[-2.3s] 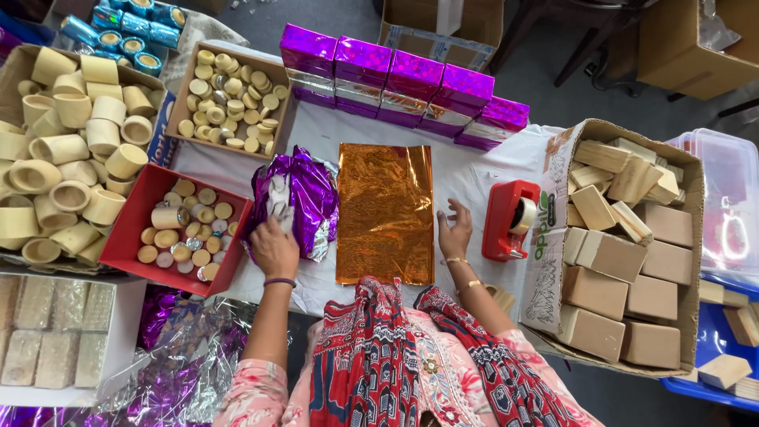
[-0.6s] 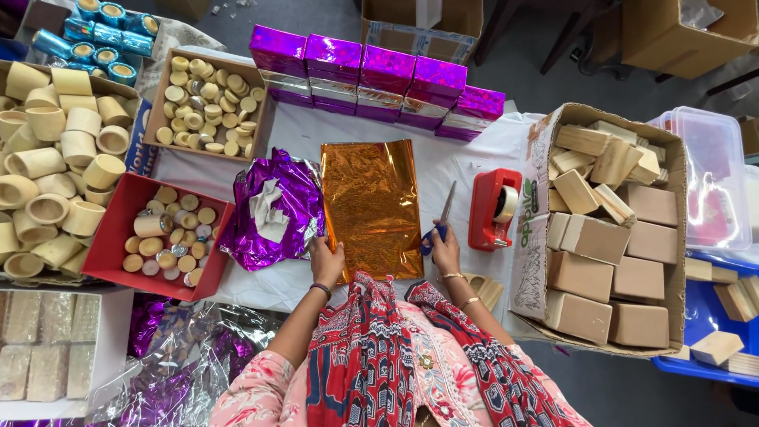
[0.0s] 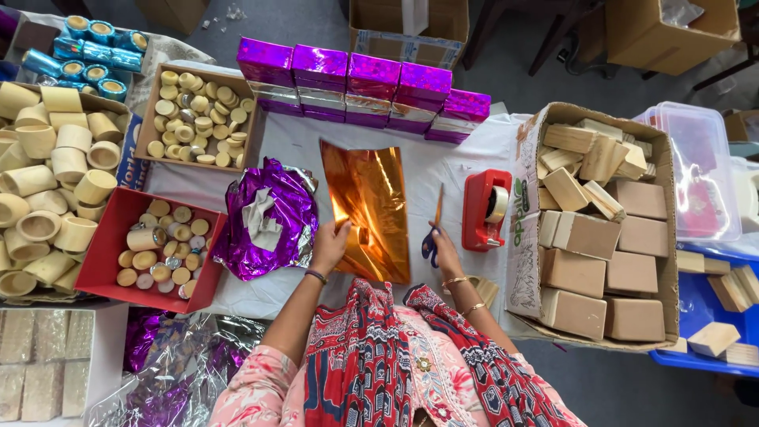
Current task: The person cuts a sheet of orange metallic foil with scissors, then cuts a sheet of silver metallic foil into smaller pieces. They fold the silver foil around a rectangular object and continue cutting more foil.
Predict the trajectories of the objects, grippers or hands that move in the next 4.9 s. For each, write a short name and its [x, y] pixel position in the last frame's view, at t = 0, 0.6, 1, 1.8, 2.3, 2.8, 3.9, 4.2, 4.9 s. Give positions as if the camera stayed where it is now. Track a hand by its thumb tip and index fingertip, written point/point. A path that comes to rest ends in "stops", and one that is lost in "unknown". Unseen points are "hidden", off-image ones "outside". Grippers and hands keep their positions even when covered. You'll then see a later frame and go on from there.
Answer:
blue-handled scissors: [435, 228] [408, 249] [429, 241] [409, 286] [409, 272] [404, 277] [409, 262] stops
orange and silver foil sheet: [368, 211] [326, 208] [340, 202] stops
left hand: [348, 222]/[348, 223] [319, 200]/[324, 203] [307, 220]/[305, 213] [311, 227]/[311, 224] [312, 229]/[311, 232] [313, 227]/[313, 230] [395, 258]/[391, 245] [401, 250]/[388, 240] [391, 245]/[387, 246]
right hand: [436, 231]/[428, 223] [410, 266]/[404, 258] [432, 247]/[419, 257] [427, 292]/[393, 297] [425, 277]/[396, 286] [415, 279]/[394, 290] [425, 267]/[395, 277] stops

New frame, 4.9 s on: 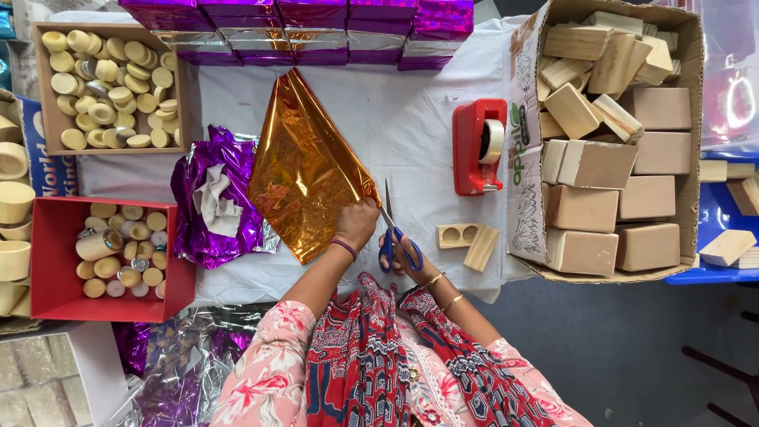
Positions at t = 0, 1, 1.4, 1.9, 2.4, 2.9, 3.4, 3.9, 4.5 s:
blue-handled scissors: [391, 227] [389, 216] [389, 215] [390, 213] [403, 227] [440, 245] [482, 219] [450, 232] [396, 272]
orange and silver foil sheet: [306, 168] [310, 170] [314, 167] [316, 167] [316, 157] [315, 164] [352, 154] [351, 150] [326, 169]
left hand: [369, 207]/[366, 208] [376, 213]/[372, 213] [377, 216]/[372, 213] [381, 220]/[373, 215] [319, 181]/[290, 174] [275, 174]/[269, 175] [432, 140]/[425, 115] [303, 200]/[268, 198] [236, 199]/[226, 196]
right hand: [407, 234]/[382, 245] [402, 218]/[379, 233] [396, 221]/[383, 235] [401, 214]/[384, 232] [410, 239]/[395, 243] [442, 270]/[437, 259] [486, 250]/[460, 230] [445, 258]/[434, 237] [396, 288]/[387, 281]

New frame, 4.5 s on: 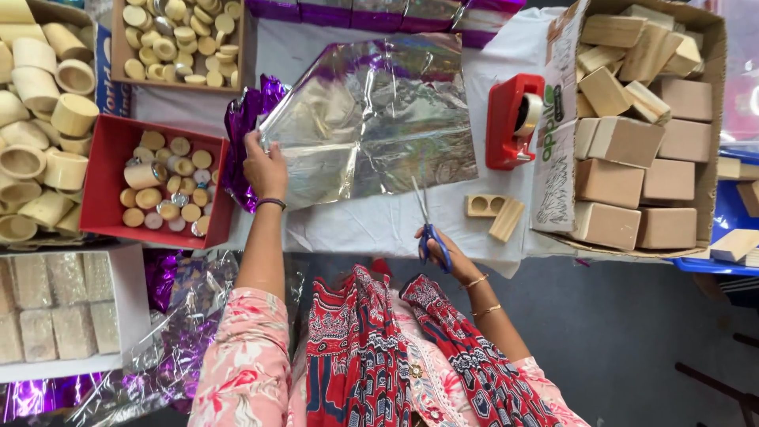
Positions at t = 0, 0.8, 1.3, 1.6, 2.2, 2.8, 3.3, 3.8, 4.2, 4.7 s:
blue-handled scissors: [428, 227] [401, 247] [381, 224] [382, 222] [377, 211] [375, 209] [375, 205] [373, 202] [374, 202] [370, 195]
orange and silver foil sheet: [368, 122] [366, 129] [362, 126] [360, 126] [356, 132] stops
left hand: [280, 141]/[270, 137] [356, 196]/[357, 191] [363, 200]/[365, 187] [359, 195]/[361, 189] [359, 205]/[363, 195] stops
right hand: [428, 240]/[417, 237] [401, 258]/[392, 261] [380, 228]/[372, 238] [380, 230]/[374, 239] [372, 215]/[372, 226] [368, 219]/[376, 227] [367, 213]/[380, 226] [365, 205]/[370, 219] [364, 208]/[372, 221] [362, 199]/[368, 214]

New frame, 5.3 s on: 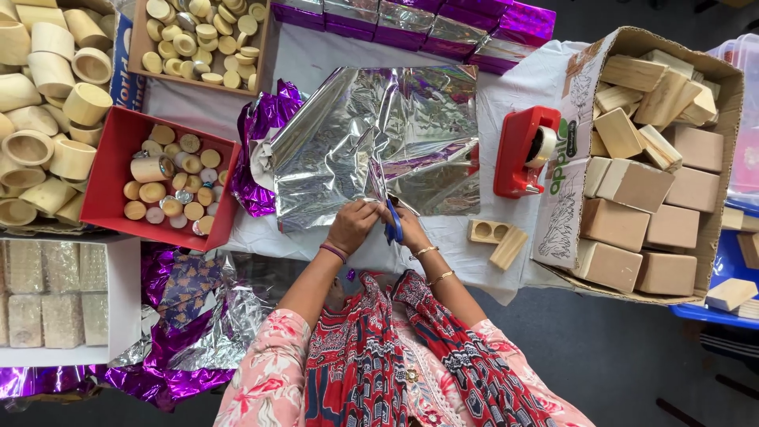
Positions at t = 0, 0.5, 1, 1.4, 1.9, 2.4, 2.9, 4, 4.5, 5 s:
blue-handled scissors: [389, 205] [387, 202] [387, 202] [387, 197] [386, 194] [388, 194] [387, 190] [382, 179] stops
right hand: [381, 206]/[384, 224] [378, 204]/[381, 218] [377, 204]/[382, 217] [376, 199]/[378, 206] [374, 196]/[377, 203] [376, 199]/[380, 210] [376, 194]/[381, 204] [370, 181]/[381, 197] [369, 184]/[377, 193] [367, 181]/[376, 186]

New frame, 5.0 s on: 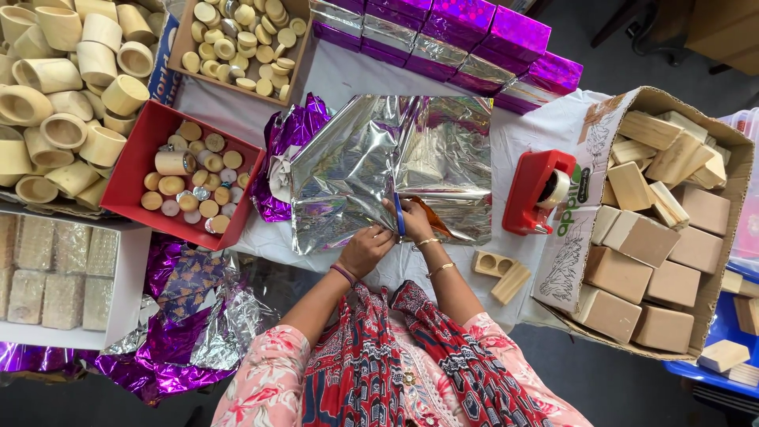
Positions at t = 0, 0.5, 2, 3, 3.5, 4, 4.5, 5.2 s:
blue-handled scissors: [396, 199] [396, 193] [394, 187] [392, 177] [391, 177] [392, 173] [392, 168] [392, 165]
right hand: [384, 202]/[391, 207] [384, 195]/[391, 201] [381, 190]/[388, 197] [379, 178]/[385, 189] [376, 183]/[388, 193] [378, 177]/[389, 185] [379, 169]/[388, 176] [379, 167]/[386, 175]

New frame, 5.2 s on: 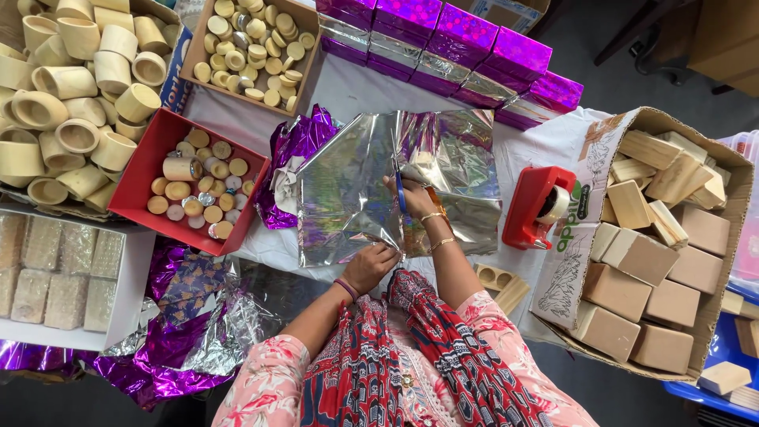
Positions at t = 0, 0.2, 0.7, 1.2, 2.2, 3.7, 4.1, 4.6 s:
blue-handled scissors: [398, 178] [397, 175] [396, 176] [397, 170] [395, 168] [394, 165] [394, 161] [390, 168]
left hand: [388, 264]/[399, 253] [388, 265]/[397, 255] [388, 266]/[398, 256] [388, 266]/[397, 256] [388, 268]/[396, 258] [390, 273]/[399, 263] [390, 272]/[398, 262] [359, 191]/[359, 167]
right hand: [385, 179]/[392, 187] [384, 175]/[395, 184] [383, 178]/[394, 186] [383, 173]/[396, 183] [382, 165]/[389, 176] [378, 165]/[389, 177] [380, 160]/[391, 171] [376, 169]/[385, 179]

